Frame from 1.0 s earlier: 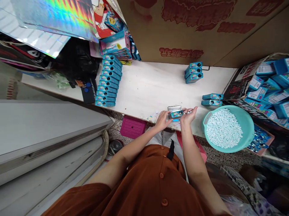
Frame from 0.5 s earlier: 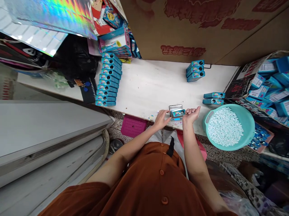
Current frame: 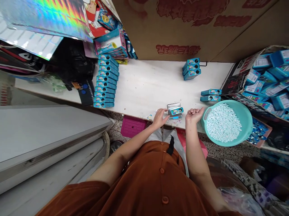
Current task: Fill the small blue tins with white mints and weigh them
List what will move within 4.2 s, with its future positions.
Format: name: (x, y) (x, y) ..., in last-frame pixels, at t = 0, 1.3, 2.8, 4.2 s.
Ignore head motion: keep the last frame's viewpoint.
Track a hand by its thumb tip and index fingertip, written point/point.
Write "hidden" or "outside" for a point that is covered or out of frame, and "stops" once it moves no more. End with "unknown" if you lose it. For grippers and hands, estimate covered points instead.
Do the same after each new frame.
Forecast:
left hand: (169, 116)/(168, 112) (173, 116)/(173, 114) (174, 101)/(174, 100) (172, 114)/(172, 112)
right hand: (205, 108)/(198, 113) (202, 106)/(190, 110) (200, 106)/(189, 110) (215, 126)/(204, 129)

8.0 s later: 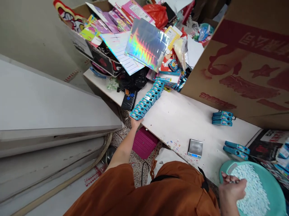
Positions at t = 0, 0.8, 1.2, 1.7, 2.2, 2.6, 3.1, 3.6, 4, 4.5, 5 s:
small blue tin: (222, 123) (223, 123) (216, 124) (198, 137) (196, 138) (195, 143) (198, 152) (198, 151) (198, 151) (198, 151) (243, 190)
small blue tin: (222, 118) (224, 118) (219, 121) (201, 133) stops
small blue tin: (224, 114) (226, 114) (222, 117) (205, 129) stops
left hand: (142, 120)/(130, 115) (224, 129)/(227, 119) (219, 128)/(230, 118) (201, 141)/(208, 132) (193, 139)/(195, 140) (193, 147)/(197, 142) (197, 156)/(201, 151) (187, 160)/(188, 151) (184, 163)/(184, 153) (194, 158)/(194, 148) (237, 190)/(248, 189)
right hand: (240, 179)/(235, 184) (245, 190)/(238, 191) (236, 184)/(232, 182) (238, 188)/(235, 184) (235, 205)/(232, 201) (232, 214)/(229, 208) outside (247, 214)/(242, 208) (246, 207)/(242, 202) (251, 203)/(247, 198) (255, 193)/(249, 184)

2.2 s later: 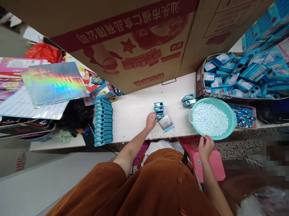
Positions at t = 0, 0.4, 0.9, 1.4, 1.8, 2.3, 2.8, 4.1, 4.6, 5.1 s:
small blue tin: (160, 116) (158, 121) (166, 124) (166, 124) (166, 124) (165, 124) (197, 125) (207, 124) (194, 121) (165, 122)
handful of white mints: hidden hidden hidden hidden hidden hidden hidden hidden (207, 123) (212, 127)
left hand: (156, 119)/(157, 118) (156, 126)/(156, 120) (165, 129)/(164, 123) (163, 137)/(158, 130) (162, 141)/(157, 135) (166, 131)/(160, 125) (193, 128)/(197, 122) (201, 126)/(208, 121) (195, 124)/(191, 119) (168, 125)/(163, 123)
right hand: (202, 138)/(202, 137) (203, 146)/(202, 143) (213, 144)/(211, 141) (213, 136)/(211, 135) (211, 132)/(209, 131) (211, 127)/(210, 125) (210, 119)/(204, 116) (208, 119)/(207, 117) (209, 119)/(210, 118) (214, 121)/(215, 123)

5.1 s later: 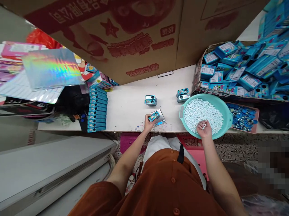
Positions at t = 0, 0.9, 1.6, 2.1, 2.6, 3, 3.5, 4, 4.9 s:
small blue tin: (154, 116) (154, 116) (154, 116) (165, 116) (187, 117) (153, 116) stops
left hand: (156, 119)/(152, 116) (152, 123)/(146, 117) (153, 125)/(146, 118) (162, 120)/(163, 113) (184, 120)/(186, 114) (158, 119)/(153, 114) (154, 122)/(147, 113) (150, 125)/(143, 118) (155, 119)/(152, 113)

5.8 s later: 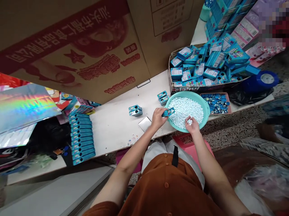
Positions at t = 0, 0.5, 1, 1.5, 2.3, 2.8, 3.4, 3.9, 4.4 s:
small blue tin: (168, 112) (157, 116) (141, 125) (157, 121) (170, 120) (142, 124) (143, 123) stops
handful of white mints: (190, 122) (190, 120) (188, 118) (184, 114) hidden hidden hidden hidden hidden
left hand: (168, 116)/(170, 110) (159, 120)/(155, 115) (143, 126)/(139, 123) (159, 124)/(156, 119) (170, 124)/(169, 118) (143, 126)/(140, 123) (144, 142)/(136, 137) (144, 144)/(137, 139) (146, 126)/(138, 120)
right hand: (192, 118)/(191, 116) (193, 115)/(191, 115) (188, 112)/(187, 113) (182, 108)/(180, 110) (182, 116)/(181, 111) (189, 112)/(188, 114) (186, 115)/(188, 114) stops

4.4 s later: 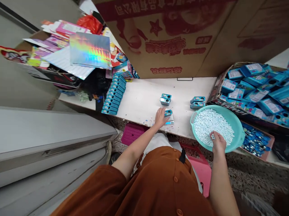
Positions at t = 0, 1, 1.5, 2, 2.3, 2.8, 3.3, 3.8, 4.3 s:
small blue tin: (168, 113) (136, 96) (126, 79) (127, 85) (127, 85) (127, 85) (127, 85) (127, 85) (128, 87)
left hand: (168, 118)/(166, 108) (132, 97)/(135, 93) (123, 79)/(124, 76) (139, 89)/(138, 84) (148, 98)/(146, 93) (133, 93)/(129, 92) (131, 91)/(131, 91) (130, 97)/(132, 96) (134, 97)/(135, 96)

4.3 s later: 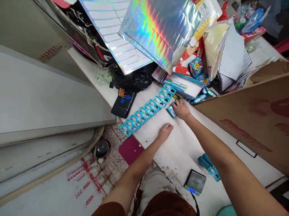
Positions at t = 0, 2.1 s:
small blue tin: (207, 166) (229, 213)
small blue tin: (211, 164) (236, 215)
right hand: (172, 112)/(171, 106) outside

